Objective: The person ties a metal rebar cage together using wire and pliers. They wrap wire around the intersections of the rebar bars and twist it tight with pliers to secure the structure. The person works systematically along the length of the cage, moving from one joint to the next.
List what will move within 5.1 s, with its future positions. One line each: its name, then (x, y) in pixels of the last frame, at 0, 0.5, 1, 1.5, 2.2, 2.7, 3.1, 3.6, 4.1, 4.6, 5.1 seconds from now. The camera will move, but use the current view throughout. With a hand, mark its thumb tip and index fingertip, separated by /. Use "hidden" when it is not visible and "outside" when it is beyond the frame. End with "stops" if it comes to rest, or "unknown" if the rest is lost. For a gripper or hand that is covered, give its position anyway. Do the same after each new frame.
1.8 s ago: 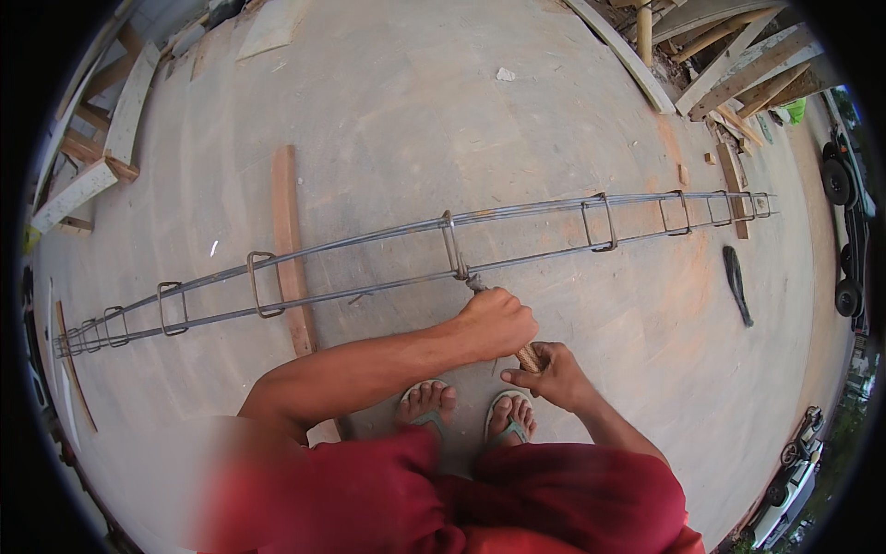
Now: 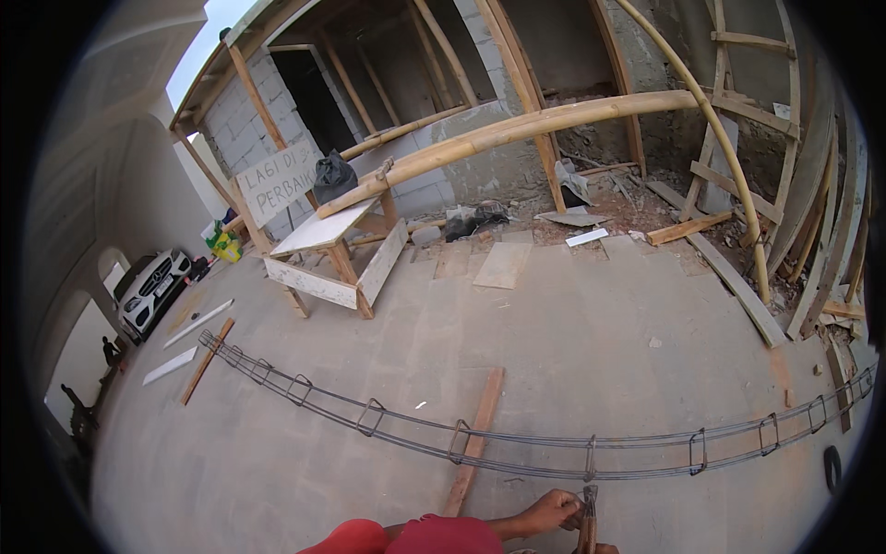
pliers with tan handles: (588, 524) (615, 521) (627, 515) stops
thin piece of tie wire: hidden (519, 478) (577, 507) (575, 494) (585, 450) (592, 436) (595, 435) (609, 444) (616, 447) (593, 446) (592, 443)
left hand: (581, 504)/(582, 516) (557, 487)/(558, 490) (577, 480)/(585, 480) (568, 486)/(569, 487) (585, 436)/(577, 443) (597, 434)/(585, 436) (592, 433)/(584, 436) stops
right hand: outside (619, 548)/(625, 532) (582, 506)/(576, 504) (584, 505)/(585, 508) (589, 473)/(591, 468) (593, 449)/(595, 449) (604, 430)/(609, 428) (591, 446)/(589, 441) (630, 395)/(630, 405) (601, 472)/(600, 465) (603, 454)/(604, 455)

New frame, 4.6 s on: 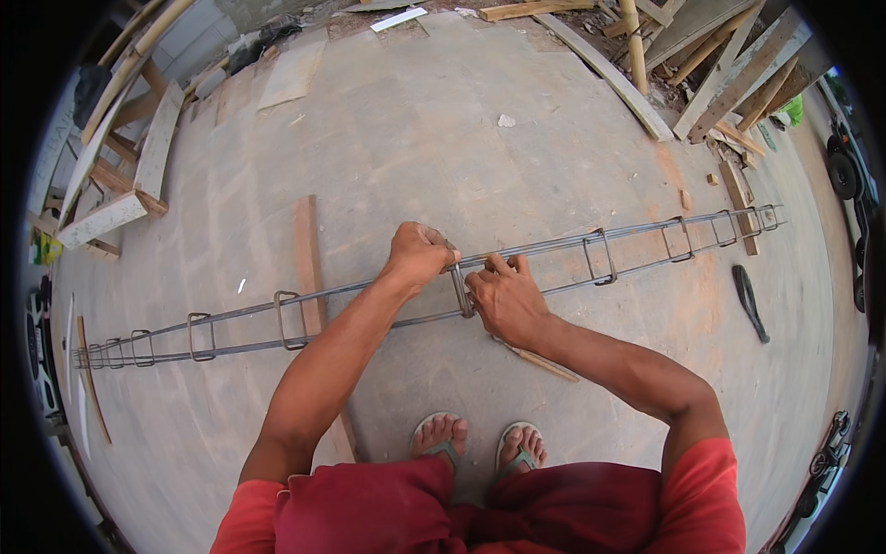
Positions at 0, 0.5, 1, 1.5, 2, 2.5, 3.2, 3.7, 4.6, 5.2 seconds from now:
pliers with tan handles: (540, 360) (540, 360) (540, 360) (540, 360) (540, 360) (540, 360) (551, 358) (536, 229) (474, 210) (498, 205)
thin piece of tie wire: (464, 262) (462, 259) (460, 244) (449, 244) (465, 246) (438, 251) (466, 227) (479, 224) (472, 251) hidden
left hand: (456, 254)/(448, 257) (457, 253)/(451, 255) (460, 246)/(455, 253) (454, 265)/(453, 262) (456, 255)/(452, 261) (446, 256)/(446, 253) (426, 266)/(422, 254) (457, 249)/(449, 239) (466, 242)/(454, 224) (526, 212)/(513, 188)
right hand: (485, 297)/(481, 288) (480, 275)/(482, 275) (473, 240)/(483, 234) (442, 238)/(451, 235) (481, 249)/(491, 246) (434, 249)/(447, 231) (558, 378)/(569, 369) (594, 235)/(548, 215) (498, 180)/(500, 167) (518, 177)/(508, 167)

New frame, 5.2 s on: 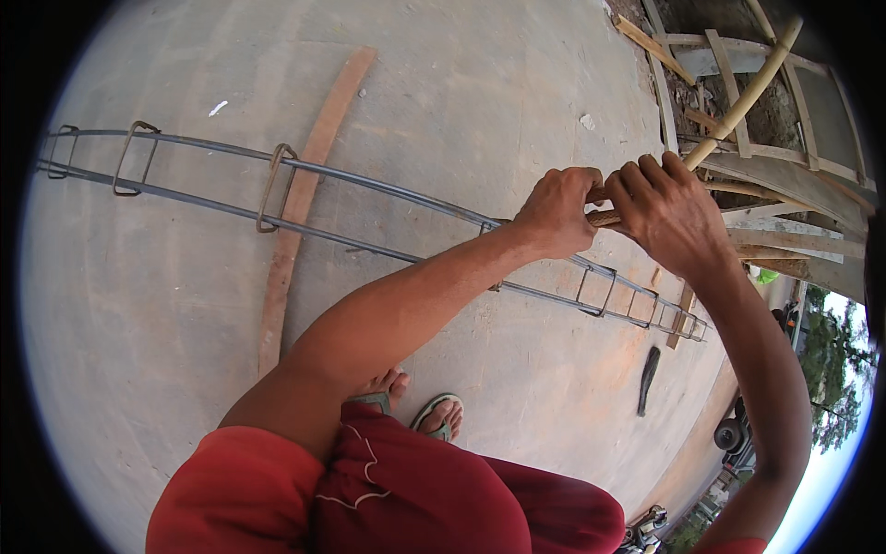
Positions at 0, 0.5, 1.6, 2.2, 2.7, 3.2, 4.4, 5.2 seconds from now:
pliers with tan handles: (598, 217) (604, 275) (618, 212) (615, 202) (583, 198) (613, 194) (593, 226) (572, 287)
left hand: (593, 229)/(598, 202) (575, 281)/(578, 273) (607, 228)/(597, 217) (612, 223)/(594, 214) (616, 207)/(602, 198) (616, 225)/(596, 210) (604, 270)/(603, 237) (549, 262)/(565, 242)
right hand: (626, 208)/(626, 194) (603, 312)/(624, 312) (618, 189)/(628, 199) (701, 145)/(665, 154) (698, 129)/(665, 147) (691, 132)/(660, 146) (632, 246)/(640, 234) (569, 322)/(588, 330)

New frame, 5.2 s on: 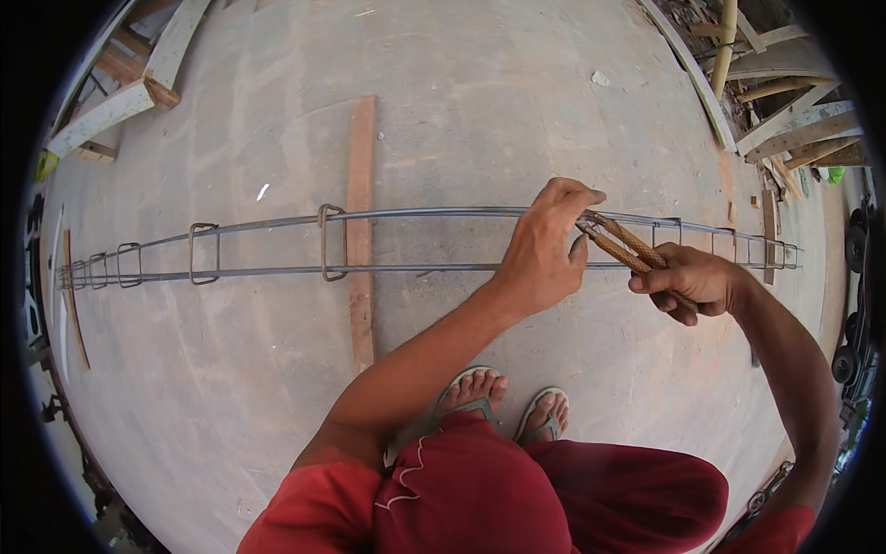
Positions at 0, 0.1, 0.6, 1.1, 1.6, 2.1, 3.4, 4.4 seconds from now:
pliers with tan handles: (626, 249) (618, 255) (576, 281) (586, 345) (526, 349) (485, 326) (516, 315) (537, 299)
thin piece of tie wire: hidden (564, 216) (551, 214) hidden hidden hidden (582, 239) (593, 273)
left hand: (597, 232)/(605, 206) (576, 234)/(577, 216) (551, 221)/(571, 233) (556, 219)/(559, 234) (534, 194)/(516, 195) (527, 203)/(510, 203) (599, 235)/(586, 235) (590, 264)/(557, 276)
right hand: (635, 286)/(658, 289) (621, 296)/(640, 304) (584, 280)/(563, 323) (621, 399)/(579, 382) (564, 378)/(560, 369) (527, 356)/(524, 342) (564, 336)/(572, 307) (612, 298)/(613, 284)

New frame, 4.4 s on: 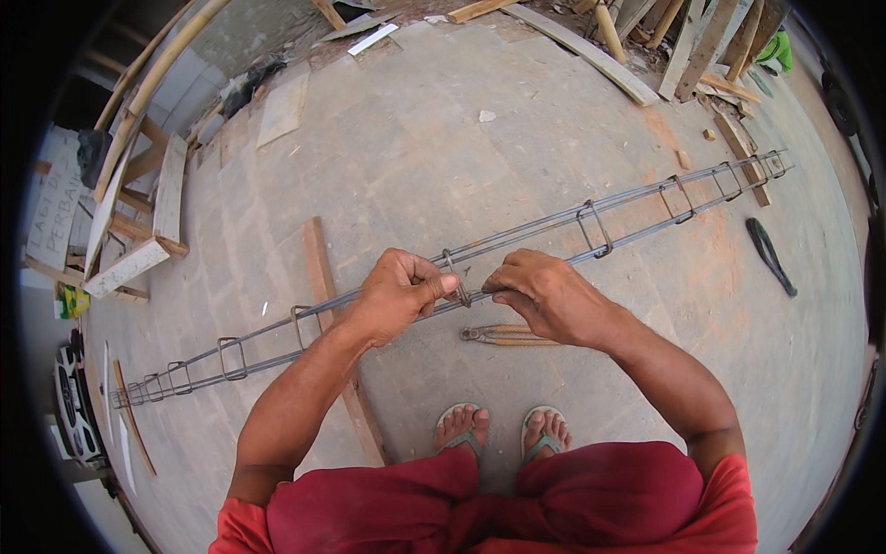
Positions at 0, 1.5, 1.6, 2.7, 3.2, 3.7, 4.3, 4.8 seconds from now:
bundle of dark tie wire: (770, 255) (770, 255) (770, 255) (770, 255) (770, 255) (767, 252) (724, 289) (665, 371)
thin piece of tie wire: (471, 291) (337, 238) (342, 232) (723, 284) (743, 239) (750, 213) hidden hidden
left hand: (462, 284)/(444, 305) (375, 533)/(385, 550) (369, 534)/(379, 549) (622, 311)/(620, 304) (633, 300)/(638, 271) (632, 308)/(636, 279) (637, 306)/(641, 280) (662, 305)/(656, 297)
right hand: (498, 304)/(493, 292) (375, 259)/(377, 250) (377, 257)/(379, 248) (710, 293)/(692, 315) (742, 246)/(738, 252) (748, 228)/(743, 238) (710, 335)/(700, 350) (616, 443)/(609, 451)

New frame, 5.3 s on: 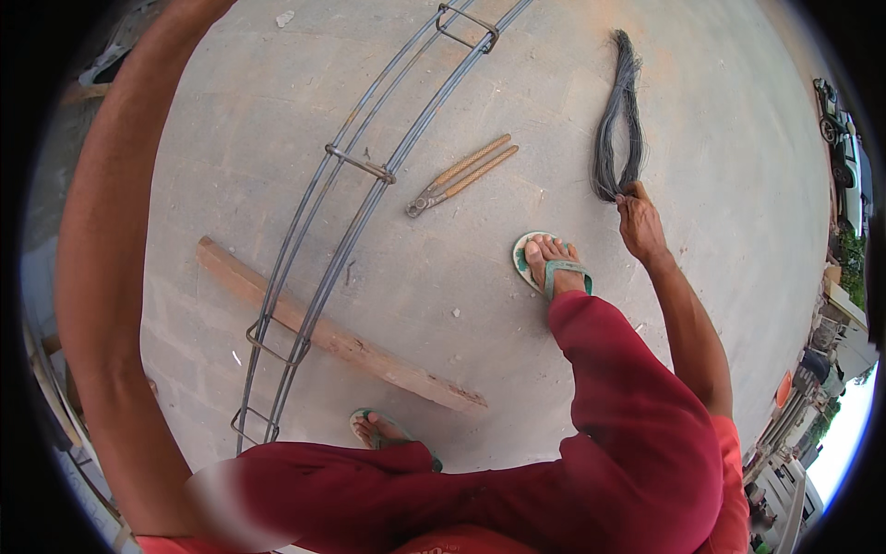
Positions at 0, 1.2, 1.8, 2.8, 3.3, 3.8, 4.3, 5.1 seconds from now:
bundle of dark tie wire: (619, 122) (510, 196) stops
thin piece of tie wire: hidden (362, 423) (275, 430) (296, 432) (305, 428) (315, 431) (311, 415) (327, 436)
left hand: outside (279, 411)/(283, 378) (283, 433)/(300, 424) (271, 440)/(275, 417) (309, 431)/(310, 412) (321, 434)/(331, 421) (314, 421)/(315, 409) (303, 418)/(309, 419)
right hand: (622, 198)/(625, 212) (380, 423)/(396, 411) (260, 437)/(263, 418) (308, 438)/(311, 427) (294, 432)/(283, 404) (305, 428)/(301, 416) (303, 415)/(300, 399) (318, 420)/(318, 406)

